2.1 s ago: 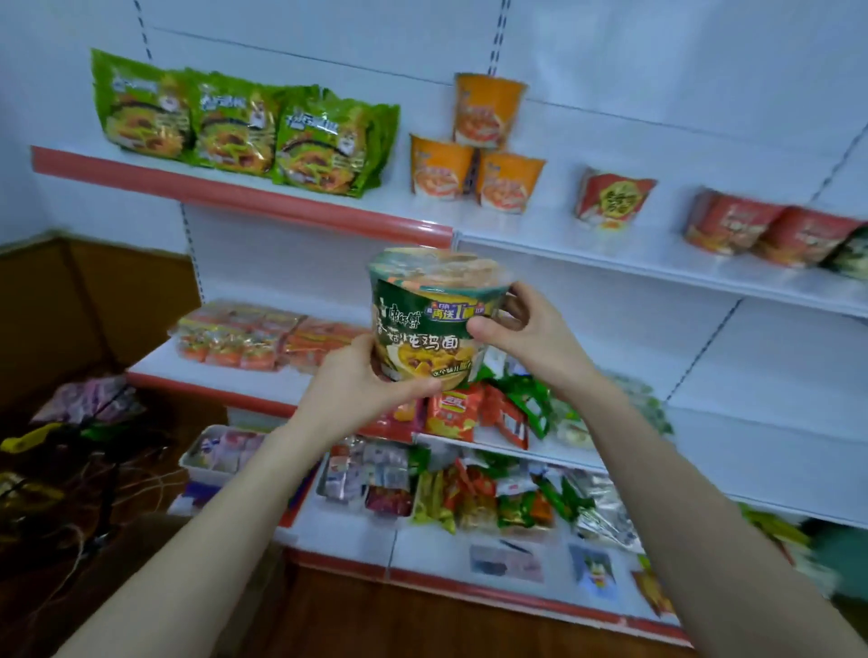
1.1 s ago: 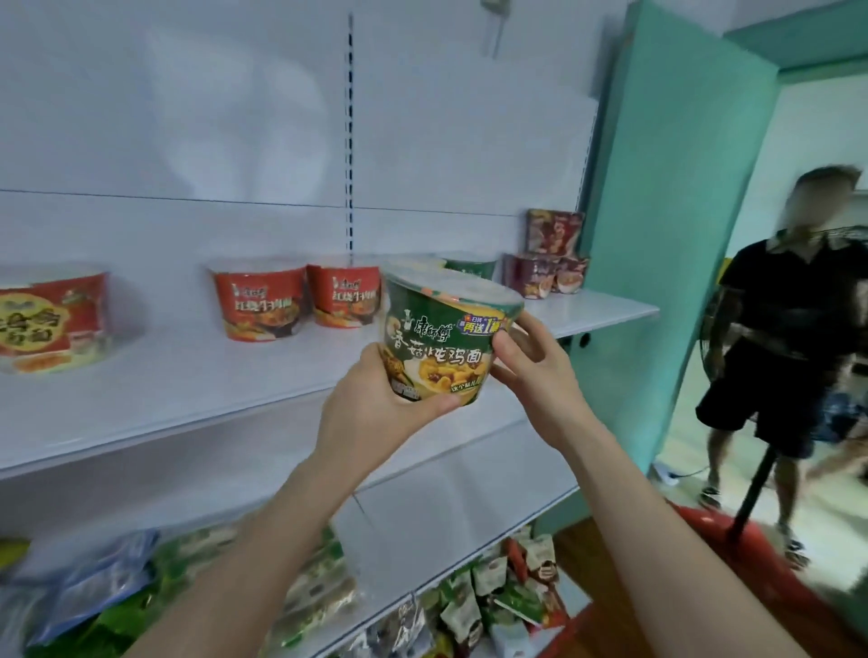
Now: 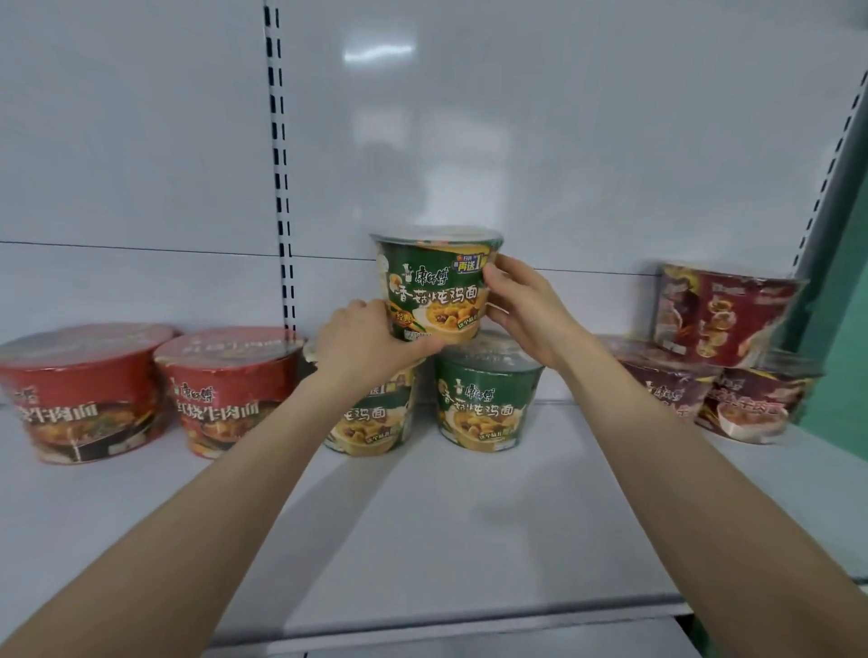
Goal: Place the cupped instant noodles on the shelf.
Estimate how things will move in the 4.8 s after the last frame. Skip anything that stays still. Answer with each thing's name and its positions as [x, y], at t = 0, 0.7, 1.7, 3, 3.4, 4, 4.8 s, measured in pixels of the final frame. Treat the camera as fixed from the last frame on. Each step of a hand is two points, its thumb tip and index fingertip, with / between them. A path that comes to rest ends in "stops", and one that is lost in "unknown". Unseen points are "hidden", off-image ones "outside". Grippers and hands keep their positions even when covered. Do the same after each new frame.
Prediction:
green instant noodle cup: [437, 285] [425, 304] [408, 300] stops
maroon instant noodle cup: [665, 380] [665, 380] [668, 397] [699, 407] stops
maroon instant noodle cup: [759, 397] [759, 397] [759, 397] [781, 400] [774, 397] [776, 396] [789, 397]
left hand: [447, 335]/[388, 320] [434, 355]/[371, 354] [688, 401]/[651, 371] [788, 338]/[690, 321] [808, 338]/[687, 313] [779, 334]/[682, 311] [781, 334]/[683, 311]
right hand: [480, 270]/[474, 260] [469, 286]/[463, 282] [807, 357]/[799, 355] [794, 367]/[787, 355] [798, 356]/[789, 359] [802, 361]/[781, 363] [762, 424]/[770, 390]

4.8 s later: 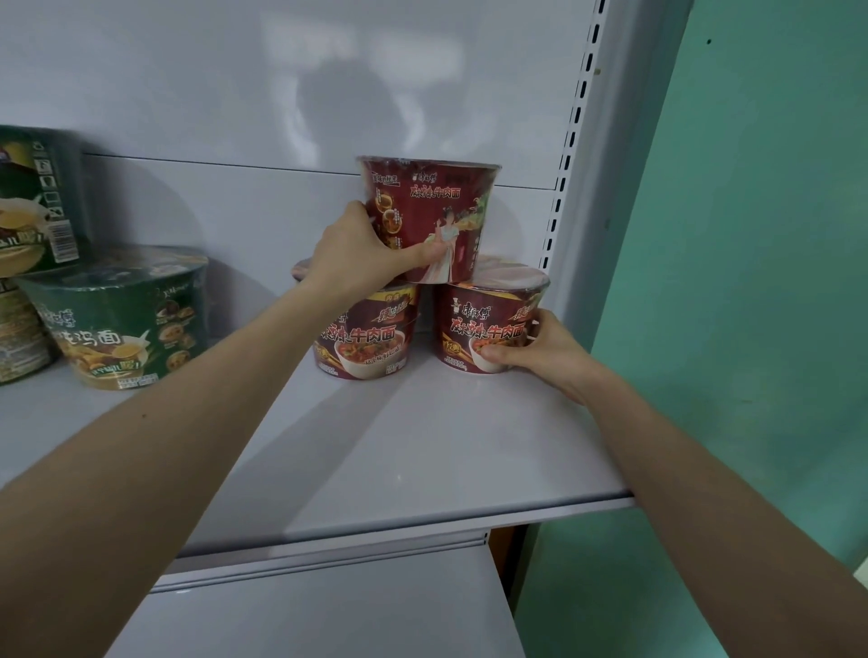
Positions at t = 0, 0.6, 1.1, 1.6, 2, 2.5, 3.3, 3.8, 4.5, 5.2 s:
maroon instant noodle cup: [427, 220] [435, 220] [436, 220] [439, 220] [436, 221] [444, 222] [437, 220] [440, 221] [445, 226] [432, 223]
left hand: [453, 237]/[384, 217] [442, 227]/[394, 214] [440, 227]/[394, 212] [444, 229]/[388, 203] [410, 289]/[365, 285] [400, 287]/[362, 286] [400, 284]/[363, 281] [374, 163]/[345, 121] [478, 165]/[461, 158] [416, 173]/[416, 139]
right hand: [480, 349]/[504, 313] [475, 351]/[502, 312] [483, 353]/[500, 318] [498, 334]/[522, 311] [488, 174]/[497, 145] [470, 176]/[479, 144] [462, 190]/[484, 156] [517, 193]/[539, 169] [525, 267]/[527, 268] [531, 261]/[531, 264]

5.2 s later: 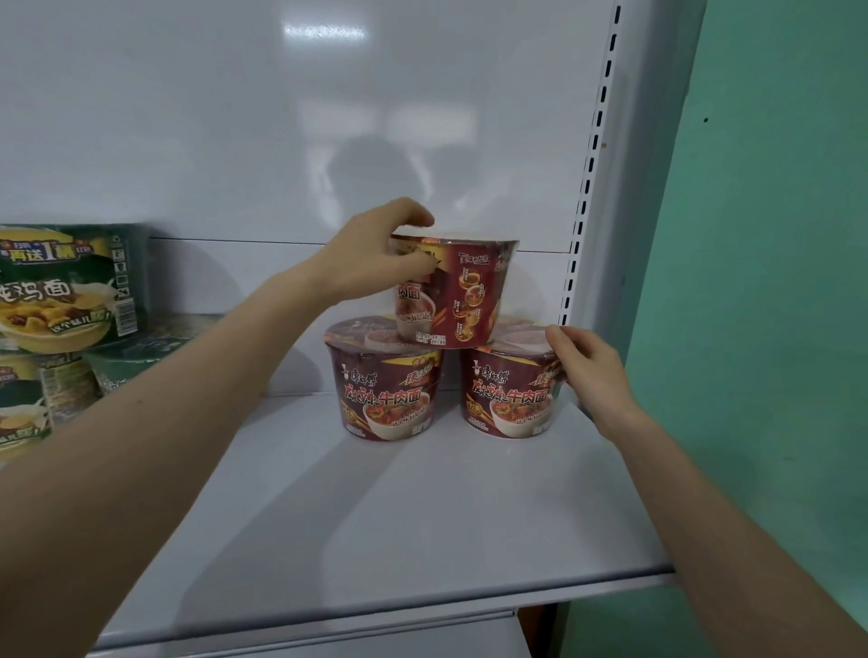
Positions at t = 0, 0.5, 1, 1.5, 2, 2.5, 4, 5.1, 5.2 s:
left hand: [441, 251]/[440, 220] [436, 247]/[428, 207] [436, 236]/[427, 202] [430, 259]/[424, 231] [423, 259]/[421, 232] [424, 260]/[421, 233] [395, 336]/[370, 301] outside outside
right hand: [551, 324]/[550, 325] [551, 324]/[550, 323] [558, 336]/[567, 324] [497, 419]/[535, 362] [515, 415]/[541, 364] [509, 414]/[530, 380] [528, 410]/[555, 400] [48, 434]/[98, 426] [66, 419]/[119, 408]

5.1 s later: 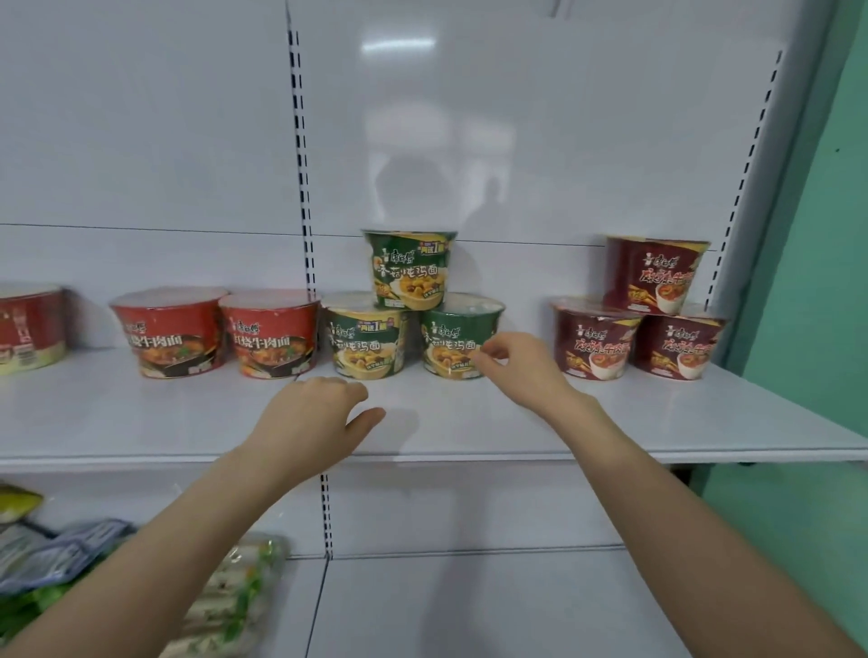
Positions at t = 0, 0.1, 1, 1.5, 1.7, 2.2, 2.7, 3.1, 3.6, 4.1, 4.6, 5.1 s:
left hand: [391, 402]/[363, 390] [380, 391]/[357, 383] [361, 318]/[351, 307] [370, 322]/[356, 309] [375, 319]/[364, 300] [387, 241]/[389, 225] [380, 230]/[380, 213] [373, 236]/[377, 218] [397, 234]/[385, 230] [408, 232]/[390, 221] [354, 321]/[340, 334] [127, 366]/[128, 377]
right hand: [473, 349]/[478, 350] [473, 343]/[479, 342] [445, 371]/[483, 348] [447, 368]/[465, 346] [445, 373]/[462, 344] [454, 374]/[467, 345] [451, 372]/[468, 349] [454, 371]/[471, 349] [459, 375]/[467, 350] [449, 370]/[471, 348] [423, 332]/[436, 340] [229, 314]/[244, 318]

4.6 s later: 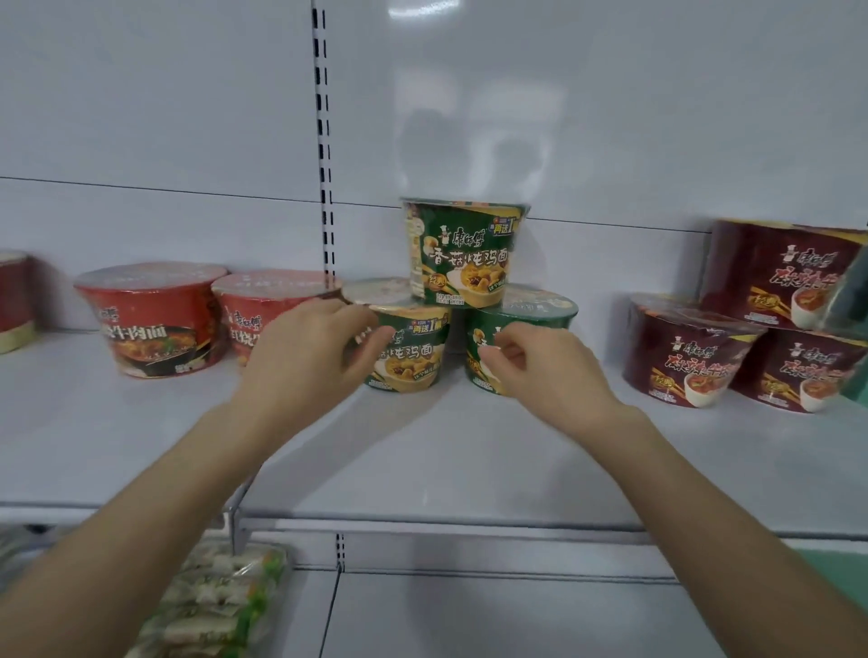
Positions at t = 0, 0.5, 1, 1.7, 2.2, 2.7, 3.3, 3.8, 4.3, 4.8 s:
red instant noodle cup: [155, 319] [155, 319] [155, 319] [137, 315] [133, 314] [142, 314] stops
red instant noodle cup: [269, 312] [269, 312] [269, 312] [262, 321] [263, 322] [276, 321] [283, 326] stops
red and cream noodle cup: [14, 303] [14, 303] [14, 303] [14, 303] [14, 303] [14, 303] [14, 303] [14, 303] [14, 303] outside
left hand: [394, 326]/[372, 339] [80, 376]/[92, 384] [109, 322]/[73, 249] [118, 344]/[71, 280] [106, 366]/[118, 329] [120, 367]/[127, 328] [66, 344]/[62, 323] outside outside outside
right hand: [482, 340]/[496, 350] [226, 304]/[248, 308] [250, 374]/[284, 375] [209, 368]/[301, 329] [199, 372]/[301, 339] [221, 373]/[304, 337] [222, 357]/[255, 355] outside outside outside

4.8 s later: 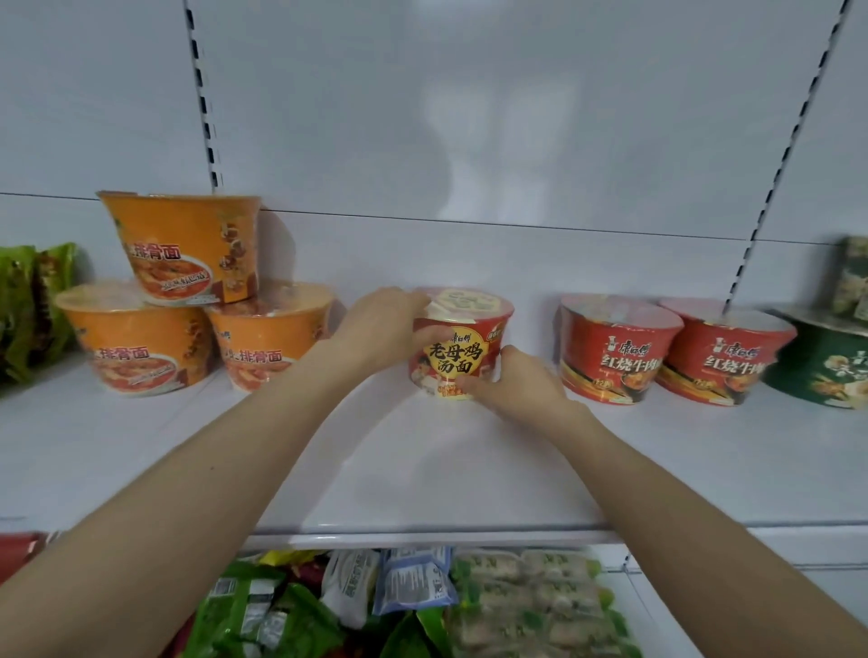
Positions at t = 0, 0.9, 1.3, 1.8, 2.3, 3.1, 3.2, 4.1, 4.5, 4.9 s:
orange instant noodle cup: [137, 339] [137, 339] [137, 339] [137, 339] [137, 339] [137, 339] [127, 340] [114, 341] [90, 339] [90, 339]
orange instant noodle cup: [270, 335] [270, 335] [270, 335] [270, 335] [284, 341] [296, 342] stops
left hand: [451, 324]/[425, 307] [195, 316]/[179, 322] [50, 268]/[44, 238] [106, 207]/[92, 154] [167, 219]/[170, 186] [102, 291]/[104, 253] [106, 329]/[115, 282] [130, 327]/[131, 288] [128, 202]/[130, 152] [133, 198]/[152, 176]
right hand: [457, 373]/[489, 358] [303, 378]/[333, 374] [188, 392]/[227, 390] [236, 375]/[276, 386] [243, 379]/[305, 349] [251, 393]/[316, 349] [251, 392]/[316, 348] [255, 389]/[317, 349] stops

